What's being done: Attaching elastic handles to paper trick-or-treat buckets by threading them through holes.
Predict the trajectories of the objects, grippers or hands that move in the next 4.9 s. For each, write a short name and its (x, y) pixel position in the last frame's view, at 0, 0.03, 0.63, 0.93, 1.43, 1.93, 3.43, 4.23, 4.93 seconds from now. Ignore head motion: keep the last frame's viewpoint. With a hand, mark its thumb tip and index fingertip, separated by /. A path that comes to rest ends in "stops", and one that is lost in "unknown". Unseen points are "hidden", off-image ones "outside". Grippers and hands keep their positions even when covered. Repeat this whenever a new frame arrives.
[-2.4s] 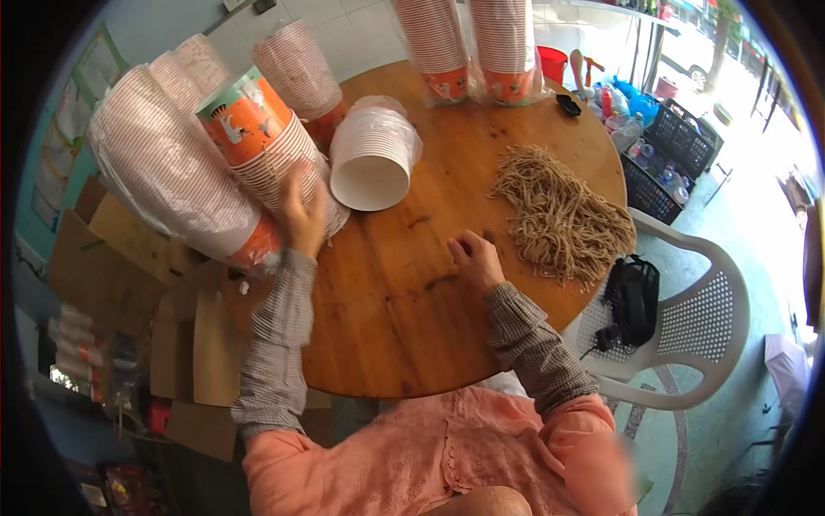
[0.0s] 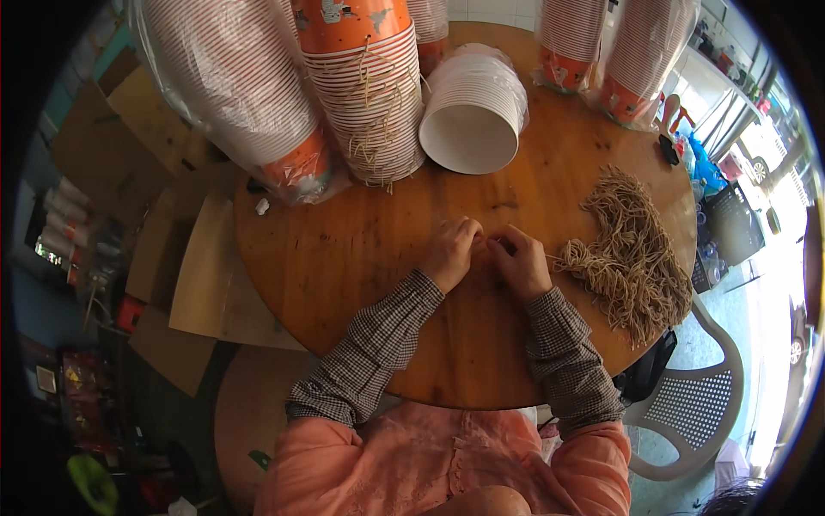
orange trick-or-treat paper bucket: (468, 137) (468, 137) (468, 137) (471, 137) (477, 138) (478, 158) (463, 184) stops
tan elastic handle string: (516, 248) (516, 248) (543, 182) (535, 167) (537, 166) (545, 175) (538, 241) stops
left hand: (480, 236)/(480, 231) (479, 235)/(480, 231) (436, 167)/(423, 149) (439, 164)/(426, 147) (440, 161)/(432, 154) (442, 182)/(434, 175) (458, 231)/(454, 214) (460, 245)/(459, 211) (470, 239)/(464, 207)
right hand: (496, 242)/(500, 238) (497, 242)/(500, 238) (542, 174)/(540, 174) (531, 164)/(530, 165) (539, 160)/(532, 162) (545, 170)/(539, 172) (484, 237)/(485, 233) (479, 240)/(482, 236) (485, 240)/(489, 236)

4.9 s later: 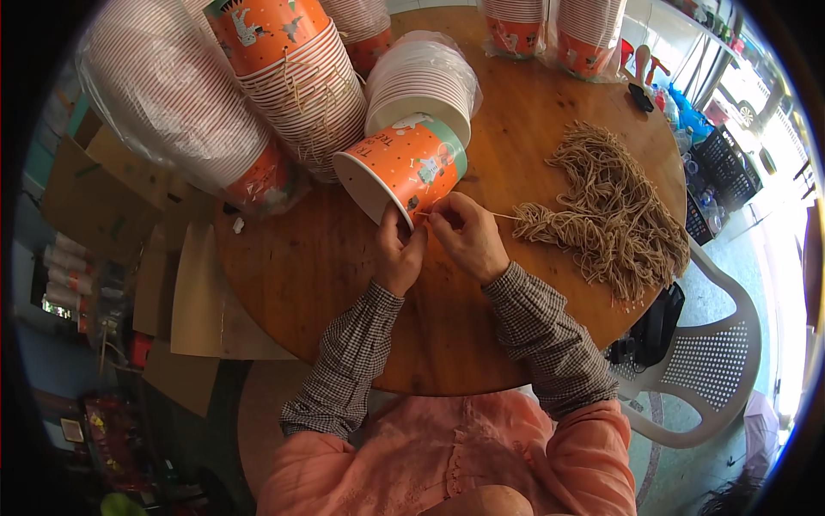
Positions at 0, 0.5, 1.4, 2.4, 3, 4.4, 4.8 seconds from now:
orange trick-or-treat paper bucket: (400, 172) (400, 169) (404, 166) (415, 178) (409, 178) (361, 200) (357, 193)
tan elastic handle string: (494, 214) (491, 212) (502, 212) (510, 217) (524, 208) (506, 227) (516, 215)
left hand: (424, 221)/(413, 190) (416, 220)/(414, 196) (419, 212)/(425, 211) (416, 215)/(420, 213) (401, 210)/(406, 201) (424, 224)/(427, 219) (431, 198)/(432, 182)
right hand: (437, 219)/(441, 215) (433, 220)/(433, 213) (437, 214)/(439, 206) (582, 169)/(588, 150) (586, 201)/(585, 177) (437, 235)/(436, 224) (463, 224)/(464, 217)

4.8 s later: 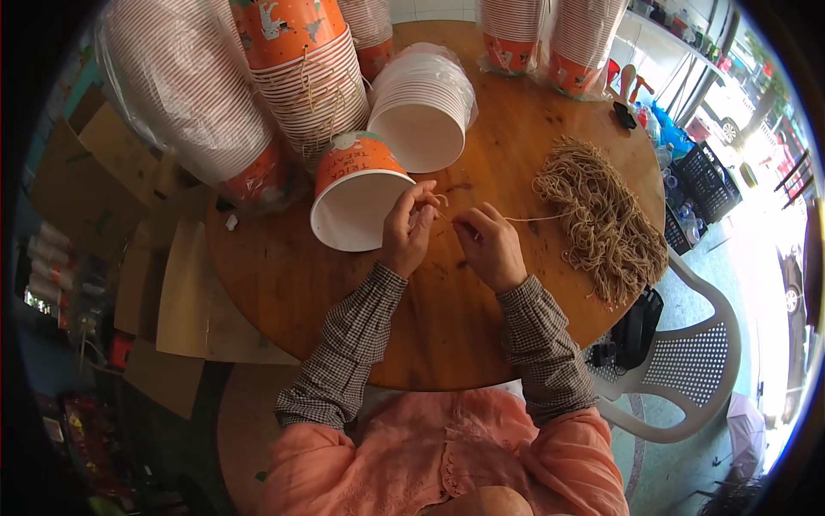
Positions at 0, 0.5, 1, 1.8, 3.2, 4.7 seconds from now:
orange trick-or-treat paper bucket: (361, 193) (367, 193) (378, 193) (372, 194) (369, 195) (365, 197)
tan elastic handle string: (511, 219) (510, 213) (504, 215) (459, 215) (452, 221) (451, 221)
left hand: (431, 202)/(432, 186) (442, 217)/(445, 213) (431, 208)/(437, 209) (435, 214)/(432, 211) (441, 221)/(440, 212) (442, 222)/(441, 215)

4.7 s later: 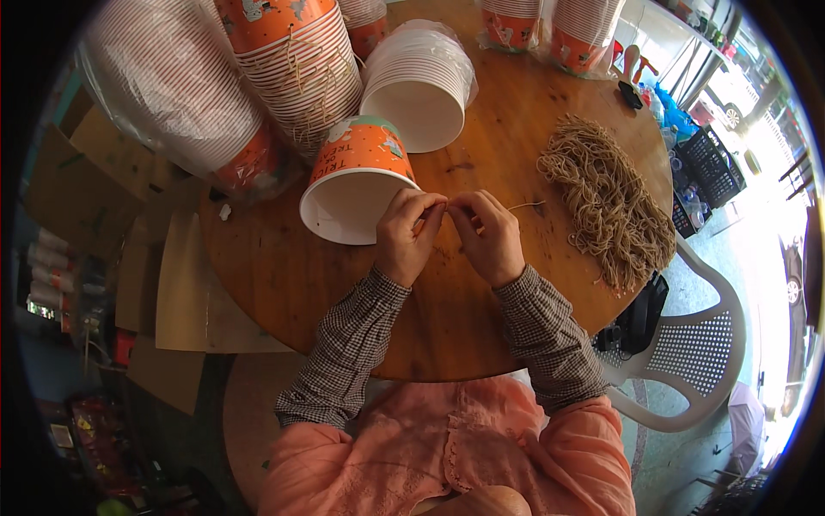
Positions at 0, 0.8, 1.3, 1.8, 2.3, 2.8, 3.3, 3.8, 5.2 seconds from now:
orange trick-or-treat paper bucket: (358, 181) (369, 181) (364, 182) (369, 181) (372, 181) (367, 181) (363, 181) (359, 179) (420, 155)
tan elastic handle string: (451, 204) (455, 212) (451, 211) (454, 212) (460, 216) (462, 206) (458, 207) (467, 195) (457, 288)
left hand: (442, 204)/(440, 198) (451, 219)/(447, 212) (441, 207)/(444, 204) (445, 212)/(446, 208) (445, 215)/(452, 210) (441, 210)/(445, 209) (438, 208)/(436, 208) (428, 200)/(427, 191) (453, 214)/(458, 217)
right hand: (455, 208)/(457, 204) (456, 206)/(453, 207) (455, 209)/(457, 208) (457, 211)/(451, 198) (464, 205)/(461, 203) (475, 192)/(472, 192) (481, 190)/(478, 197) (486, 185)/(484, 188) (457, 342)/(456, 338)

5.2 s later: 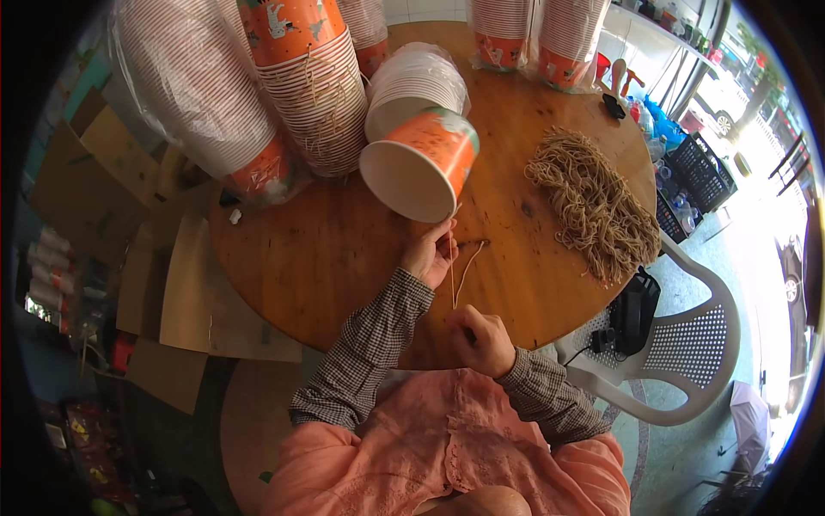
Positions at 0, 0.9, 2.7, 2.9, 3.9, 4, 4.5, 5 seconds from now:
orange trick-or-treat paper bucket: (419, 164) (422, 172) (447, 170) (444, 170) (410, 159) stops
tan elastic handle string: (454, 281) (446, 217) (452, 225) (498, 217) (441, 203) (441, 203) (441, 205) (438, 209)
left hand: (449, 216)/(453, 219) (373, 172)/(366, 166) (441, 216)/(441, 216) (446, 216)/(447, 208) (430, 207)/(424, 191) (430, 208)/(423, 191) (435, 208)/(433, 197) (435, 204)/(427, 203)
right hand: (455, 330)/(454, 326) (455, 213)/(451, 206) (465, 224)/(465, 220) (510, 214)/(510, 210) (454, 204)/(452, 204) (454, 204)/(452, 204) (450, 206)/(450, 205) (446, 210)/(449, 201)

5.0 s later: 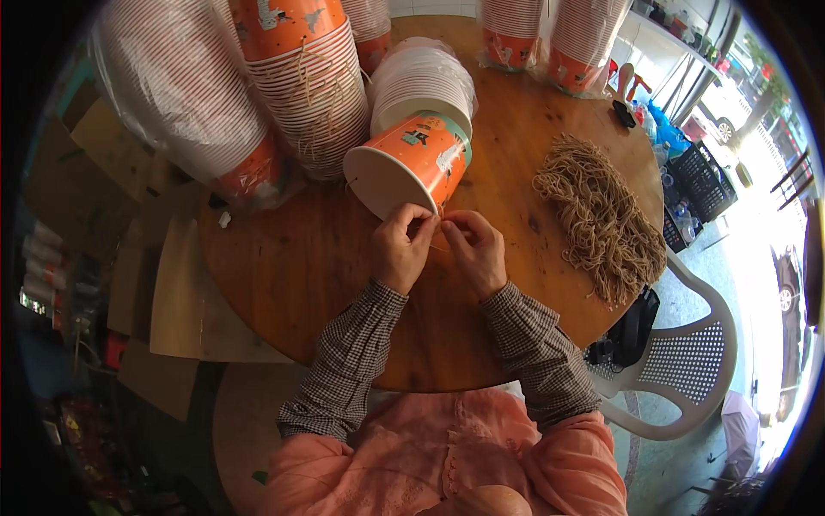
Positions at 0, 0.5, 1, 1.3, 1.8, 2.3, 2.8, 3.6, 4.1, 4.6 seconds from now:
orange trick-or-treat paper bucket: (410, 166) (425, 171) (446, 150) (433, 162) (450, 152) (423, 159) (421, 170) (447, 182) (453, 173) (447, 179)
tan elastic handle string: (440, 223) (446, 225) (432, 206) (433, 207) (429, 202) (414, 202) (422, 190) (443, 177) (459, 179) (467, 170)
left hand: (437, 217)/(428, 216) (443, 224)/(437, 219) (430, 208)/(426, 207) (429, 210)/(426, 205) (432, 213)/(445, 219) (410, 208)/(409, 208) (408, 210)/(406, 201) (431, 230)/(433, 217) (408, 210)/(410, 204) (403, 188)/(402, 185)
right hand: (448, 224)/(451, 214) (474, 193)/(493, 171) (497, 189)/(519, 173) (460, 209)/(453, 192) (444, 203)/(443, 193) (428, 208)/(424, 194) (442, 214)/(440, 203) (440, 225)/(441, 208) (438, 230)/(437, 224) (442, 205)/(440, 193)

